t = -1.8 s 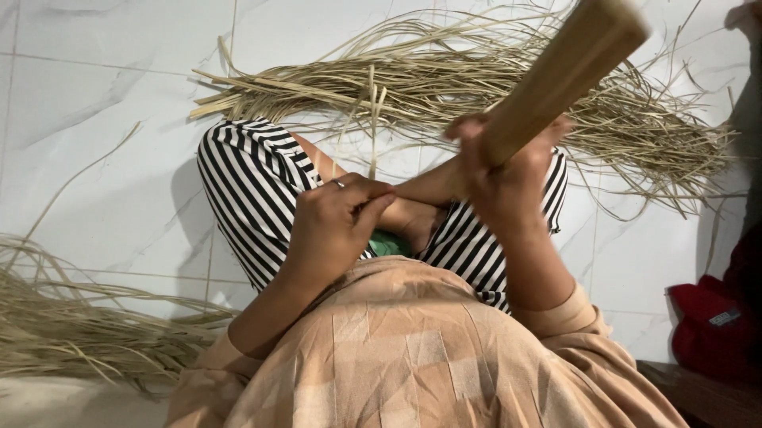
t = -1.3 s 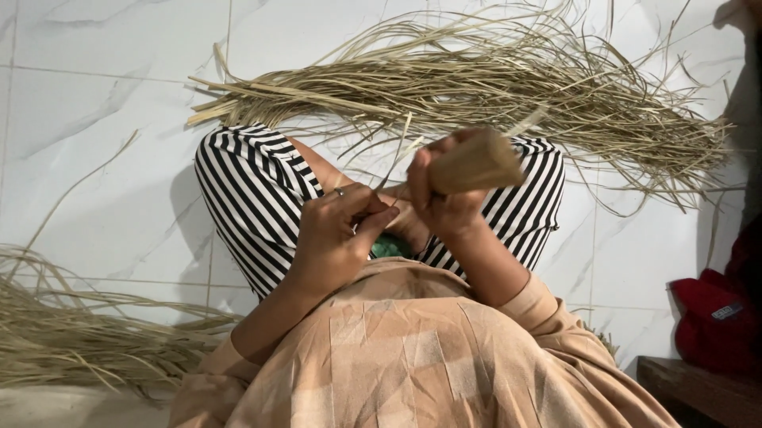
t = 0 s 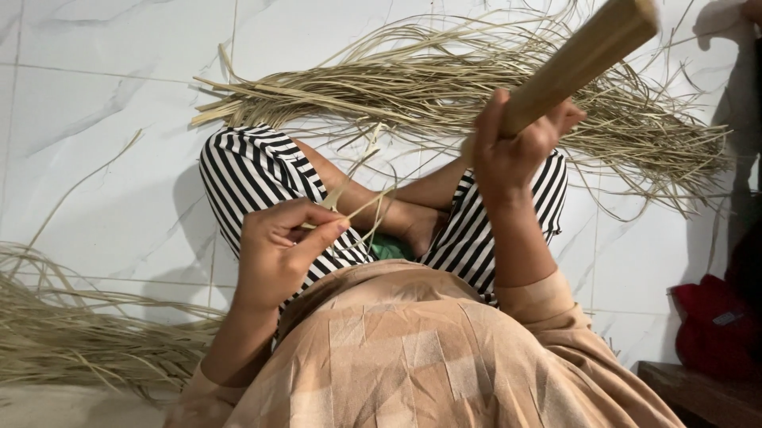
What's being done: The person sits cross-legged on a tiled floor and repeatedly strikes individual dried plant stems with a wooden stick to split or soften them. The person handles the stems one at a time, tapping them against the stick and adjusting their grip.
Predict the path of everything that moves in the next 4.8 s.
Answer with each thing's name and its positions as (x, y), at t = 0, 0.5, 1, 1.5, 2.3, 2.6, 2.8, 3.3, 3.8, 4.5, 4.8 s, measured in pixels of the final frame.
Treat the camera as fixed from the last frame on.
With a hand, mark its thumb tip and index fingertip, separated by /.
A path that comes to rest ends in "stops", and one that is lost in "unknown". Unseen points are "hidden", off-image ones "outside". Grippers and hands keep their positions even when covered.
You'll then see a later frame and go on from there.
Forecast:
flat wooden stick: (562, 77) (486, 129) (446, 139) (445, 141) (463, 136) (470, 135) (478, 137) (469, 136) (461, 136) (455, 144) (452, 145)
thin dried plant strands: (364, 206) (379, 209) (384, 198) (374, 187) (379, 184) (380, 180) (381, 179) (387, 181) (390, 190) (384, 180) (384, 178)
left hand: (342, 224)/(348, 224) (358, 204)/(364, 200) (380, 209)/(383, 206) (376, 192)/(377, 189) (371, 196)/(372, 193) (367, 194)/(369, 190) (368, 196)/(369, 192) (379, 188)/(381, 185) (389, 201)/(385, 197) (382, 191)/(378, 192) (383, 188)/(379, 191)
right hand: (492, 92)/(485, 121) (420, 167)/(401, 175) (392, 167)/(392, 166) (380, 176)/(386, 183) (407, 165)/(411, 165) (416, 159)/(415, 159) (424, 155)/(417, 156) (407, 168)/(409, 170) (400, 177)/(406, 178) (385, 179)/(393, 180) (384, 177)/(390, 180)

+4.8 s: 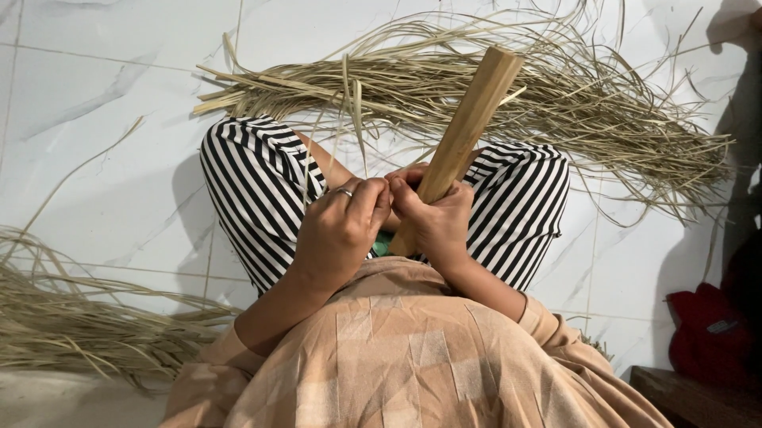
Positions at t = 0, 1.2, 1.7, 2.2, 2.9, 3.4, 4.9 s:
flat wooden stick: (457, 147) (457, 148) (458, 150) (490, 136) (432, 191) (527, 98) (547, 82)
thin dried plant strands: (388, 178) (386, 183) (392, 184) (395, 189) (400, 192) (410, 199) (382, 208)
left hand: (387, 188)/(382, 191) (386, 188)/(380, 187) (392, 192)/(390, 192) (379, 205)/(376, 207) (401, 204)/(400, 203) (391, 223)/(388, 238) (366, 228)/(369, 238)
right hand: (388, 177)/(394, 180) (393, 178)/(397, 174) (401, 180)/(402, 179) (452, 148)/(446, 158) (406, 175)/(417, 187) (490, 107)/(490, 114) (505, 96)/(502, 121)

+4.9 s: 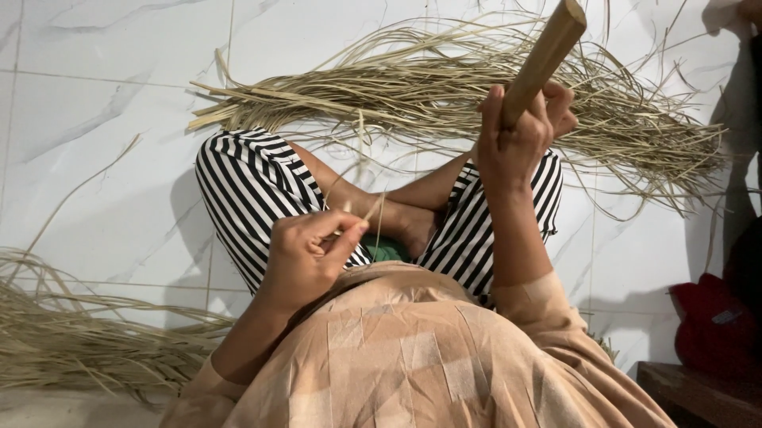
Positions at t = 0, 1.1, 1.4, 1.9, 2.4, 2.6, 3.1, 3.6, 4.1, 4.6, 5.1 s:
flat wooden stick: (532, 76) (538, 105) (427, 192) (555, 119) (512, 142) (491, 152) (427, 173) outside (354, 239) (523, 72) (399, 209)
thin dried plant strands: (376, 207) (385, 211) (382, 214) (379, 211) (349, 152) (399, 176) (394, 193) (379, 221) (402, 157) (371, 217) (387, 228)
left hand: (361, 227)/(364, 237) (365, 231)/(370, 239) (373, 227)/(373, 231) (365, 231)/(363, 239) (341, 176)/(345, 144) (383, 200)/(390, 174) (389, 217)/(380, 231) (369, 241)/(369, 251) (362, 251)/(360, 247) (359, 245)/(361, 248) (372, 228)/(369, 235)
right hand: (492, 91)/(490, 117) (479, 114)/(474, 133) (411, 166)/(409, 178) (528, 114)/(527, 127) unknown

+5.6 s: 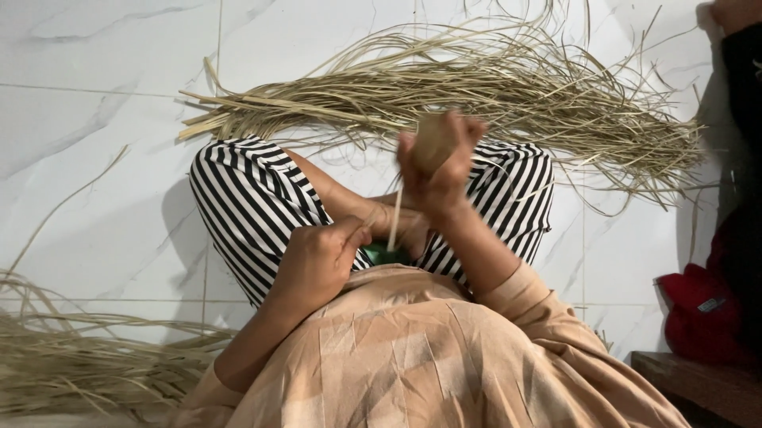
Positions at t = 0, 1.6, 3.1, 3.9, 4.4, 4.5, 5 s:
flat wooden stick: (431, 145) (508, 80) (464, 168) (405, 187) (375, 196) (374, 196) (446, 122)
thin dried plant strands: (379, 212) (350, 199) (381, 183) (351, 203) (411, 119) (404, 117) (385, 203)
left hand: (371, 233)/(364, 248) (341, 230)/(334, 245) (360, 198)/(360, 185) (309, 227)/(303, 247) (353, 199)/(353, 199) (355, 209)/(349, 212) (361, 225)/(356, 227)
right hand: (404, 137)/(414, 152) (494, 87)/(495, 76) (416, 147)/(448, 150) (667, 2)/outside (357, 176)/(369, 177) (353, 176)/(370, 191) (416, 120)/(436, 125)

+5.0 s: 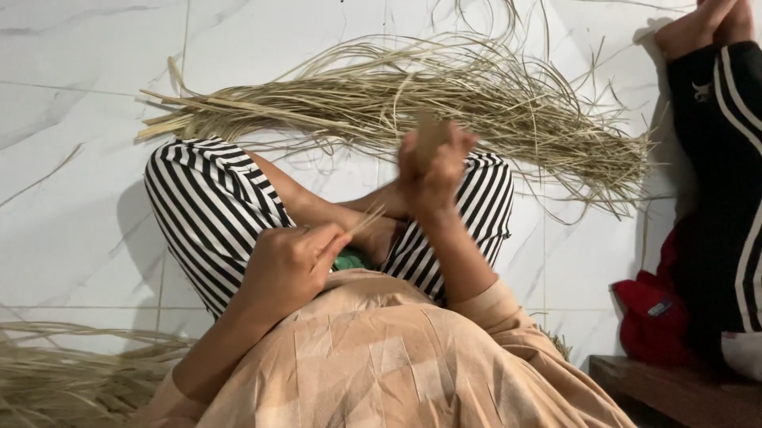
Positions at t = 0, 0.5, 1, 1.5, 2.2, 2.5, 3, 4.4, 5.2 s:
flat wooden stick: (426, 143) (364, 209) (499, 87) (382, 201) (477, 143) (358, 232) (514, 127) (571, 112) (403, 233)
thin dried plant strands: (367, 220) (398, 147) (338, 209) (343, 226) (332, 219) (407, 155) (346, 230) (348, 219) (339, 243)
left hand: (343, 241)/(338, 244) (346, 236)/(337, 244) (287, 235)/(289, 247) (331, 241)/(323, 253) (300, 238)/(303, 248) (337, 247)/(326, 254) (283, 255)/(284, 275) (240, 269)/(244, 279) (314, 259)/(309, 267)
right hand: (397, 140)/(417, 145) (353, 199)/(359, 217) (469, 106)/(472, 135) (359, 192)/(363, 201) (457, 140)/(457, 155) (346, 206)/(354, 225) (472, 124)/(476, 134) (547, 111)/(530, 122) (443, 178)/(444, 180)

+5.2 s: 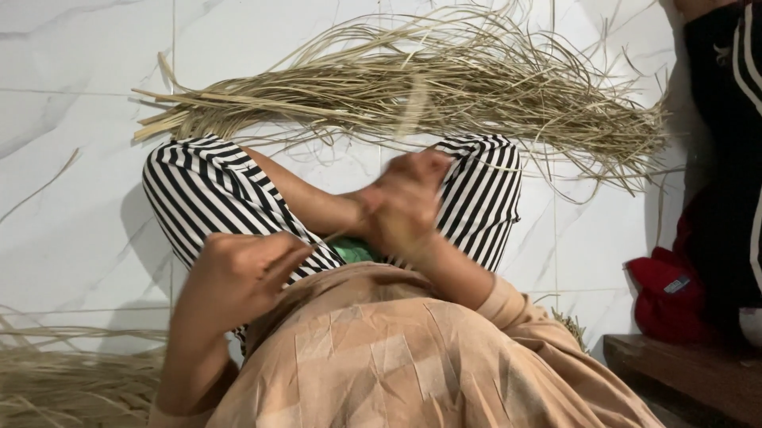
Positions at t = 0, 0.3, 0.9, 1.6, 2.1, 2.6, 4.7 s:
flat wooden stick: (400, 221) (552, 125) (354, 236) (557, 84) (332, 250) (416, 127) (343, 238)
thin dried plant strands: (333, 235) (335, 205) (326, 232) (330, 216) (300, 239) (321, 217) (307, 229)
left hand: (306, 255)/(303, 262) (223, 269)/(233, 273) (323, 242)/(312, 249) (220, 278)/(218, 285) (303, 247)/(299, 255) (275, 256)/(270, 262) (307, 236)/(292, 246)
right hand: (441, 161)/(441, 164) (518, 103)/(525, 120) (322, 226)/(341, 229) (534, 80)/(521, 90) (296, 192)/(288, 194) (386, 124)/(410, 115) (335, 246)/(337, 218)

